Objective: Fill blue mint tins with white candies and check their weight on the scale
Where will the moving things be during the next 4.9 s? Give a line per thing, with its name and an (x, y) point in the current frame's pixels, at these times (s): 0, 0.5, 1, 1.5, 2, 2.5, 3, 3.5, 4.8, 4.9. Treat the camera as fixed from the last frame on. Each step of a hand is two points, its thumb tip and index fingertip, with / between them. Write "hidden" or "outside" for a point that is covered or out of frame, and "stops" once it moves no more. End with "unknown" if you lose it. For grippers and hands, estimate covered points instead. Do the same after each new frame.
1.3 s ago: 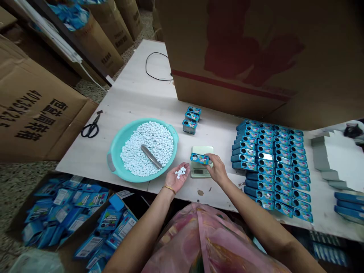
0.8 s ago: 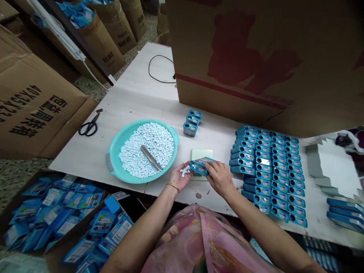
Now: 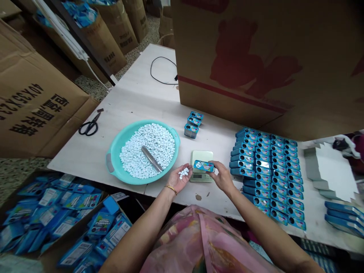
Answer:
blue mint tin: (204, 166) (206, 163) (206, 163) (194, 146) (190, 136) stops
blue mint tin: (242, 172) (242, 172) (242, 172) (242, 172) (241, 162) (214, 170) (206, 167) (206, 167) (191, 174) (193, 173)
handful of white candies: (184, 173) (168, 187) (165, 187) (162, 190) (167, 190) (180, 186) (176, 196) (178, 200) (178, 177) (181, 176)
left hand: (184, 167)/(186, 165) (169, 181)/(171, 178) (166, 181)/(169, 178) (163, 184)/(166, 180) (168, 184)/(172, 180) (181, 180)/(185, 178) (179, 186)/(184, 182) (181, 192)/(184, 189) (179, 170)/(182, 168) (181, 168)/(184, 166)
right hand: (210, 171)/(207, 163) (220, 167)/(223, 153) (217, 168)/(220, 154) (196, 150)/(196, 143) (233, 166)/(231, 162) (220, 175)/(217, 174) (182, 199)/(178, 192) (186, 198)/(182, 195) (200, 176)/(195, 167) (201, 177)/(195, 167)

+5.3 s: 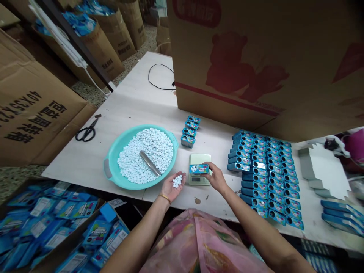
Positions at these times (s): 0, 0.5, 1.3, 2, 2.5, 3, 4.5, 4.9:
blue mint tin: (199, 169) (203, 167) (201, 167) (183, 141) (183, 144) stops
blue mint tin: (239, 167) (239, 167) (239, 167) (239, 167) (239, 167) (239, 167) (225, 182) (225, 182)
pale green digital scale: (200, 169) (200, 169) (200, 169) (200, 169) (209, 176) (218, 184) stops
handful of white candies: (177, 181) (171, 190) (172, 185) (181, 181) (186, 181) (191, 181) (203, 219) (208, 211)
left hand: (177, 174)/(180, 173) (170, 184)/(173, 181) (173, 180)/(175, 177) (185, 175)/(185, 173) (201, 175)/(202, 168) (195, 177)/(196, 174) (205, 209)/(208, 208) (210, 201)/(215, 199)
right hand: (203, 173)/(202, 165) (216, 172)/(217, 160) (205, 171)/(202, 161) (187, 146)/(185, 140) (219, 179)/(219, 169) (242, 170)/(238, 168) (207, 218)/(204, 214) (212, 213)/(210, 208)

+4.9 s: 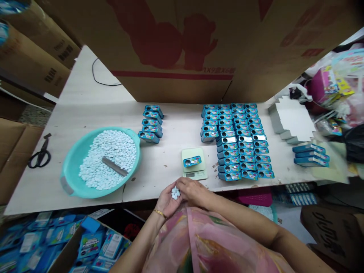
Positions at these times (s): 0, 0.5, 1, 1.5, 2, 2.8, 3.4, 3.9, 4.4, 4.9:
blue mint tin: (192, 161) (190, 161) (190, 162) (192, 161) (191, 162) (150, 145) stops
blue mint tin: (209, 136) (209, 136) (209, 136) (209, 136) (209, 136) (209, 136) (192, 153) (191, 160) stops
handful of white candies: (175, 193) (174, 178) (168, 185) (163, 188) (162, 188) (147, 195) (158, 187) (165, 192) (165, 198) (173, 181)
left hand: (178, 183)/(182, 180) (176, 171)/(179, 167) (168, 178)/(170, 176) (164, 183)/(166, 177) (164, 183)/(165, 174) (148, 189)/(148, 180) (160, 181)/(161, 174) (164, 183)/(169, 176) (165, 189)/(169, 183) (176, 173)/(179, 169)
right hand: (180, 193)/(177, 189) (189, 165)/(186, 163) (191, 164)/(185, 163) (201, 161)/(198, 154) (194, 166)/(190, 154) (169, 144)/(165, 139) (198, 154)/(195, 155) (171, 189)/(166, 184) (168, 193)/(167, 192) (187, 167)/(185, 167)

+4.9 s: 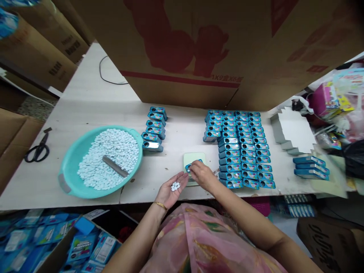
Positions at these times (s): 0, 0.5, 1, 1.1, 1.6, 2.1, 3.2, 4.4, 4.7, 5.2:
blue mint tin: (193, 166) (192, 167) (194, 165) (194, 165) (194, 165) (193, 165) (152, 154) stops
blue mint tin: (212, 135) (212, 135) (212, 135) (212, 135) (212, 135) (212, 135) (212, 135) (207, 137) (206, 139) (192, 164)
handful of white candies: (175, 186) (166, 193) (171, 193) (171, 193) (175, 194) (171, 191) hidden (145, 196) (158, 188) (170, 188)
left hand: (178, 177)/(182, 173) (169, 184)/(173, 179) (167, 188)/(176, 182) (167, 190)/(176, 183) (174, 187)/(178, 185) (171, 185)/(176, 181) (174, 192)/(182, 189) (148, 189)/(149, 186) (159, 183)/(161, 181) (172, 182)/(174, 180)
right hand: (190, 173)/(187, 172) (196, 167)/(193, 166) (169, 202)/(166, 198) (170, 202)/(166, 199) (180, 190)/(177, 188) (190, 173)/(185, 170) unknown

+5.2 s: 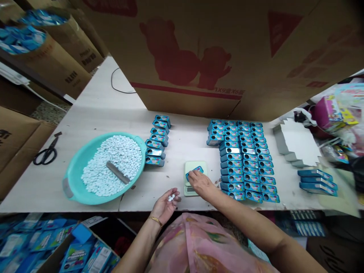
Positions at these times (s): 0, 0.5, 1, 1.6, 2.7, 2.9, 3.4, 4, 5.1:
handful of white candies: hidden hidden hidden hidden hidden hidden hidden (132, 175) (172, 179)
left hand: (174, 191)/(176, 190) (174, 192)/(176, 190) (173, 193)/(175, 187) (191, 180)/(197, 177) (186, 180)/(190, 173) (133, 175)/(132, 169) (116, 176)/(114, 175) (128, 170)/(130, 168) (172, 173)/(174, 171)
right hand: (194, 181)/(188, 180) (203, 174)/(197, 170) (204, 174)/(200, 164) (211, 177)/(206, 172) (204, 178)/(199, 175) (211, 180)/(205, 177) (213, 181)/(208, 179) (192, 185)/(186, 183) (191, 173)/(187, 171)

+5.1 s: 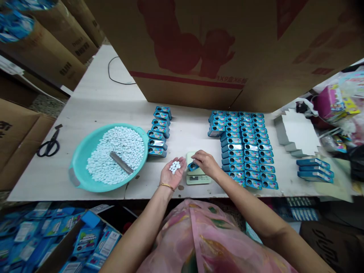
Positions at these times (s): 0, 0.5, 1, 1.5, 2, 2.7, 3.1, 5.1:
handful of white candies: (175, 167) (166, 176) (169, 180) (163, 187) (167, 185) (174, 199) (178, 186) (173, 200)
left hand: (174, 162)/(177, 159) (167, 171)/(169, 167) (168, 176)/(171, 172) (164, 182)/(165, 179) (169, 181)/(171, 178) (178, 190)/(182, 187) (179, 180)/(181, 177) (177, 193)/(180, 191)
right hand: (193, 161)/(189, 159) (195, 167)/(191, 167) (200, 167)/(196, 165) (197, 180)/(195, 181) (205, 169)/(200, 167) (180, 199)/(178, 198) (187, 182)/(183, 181) unknown

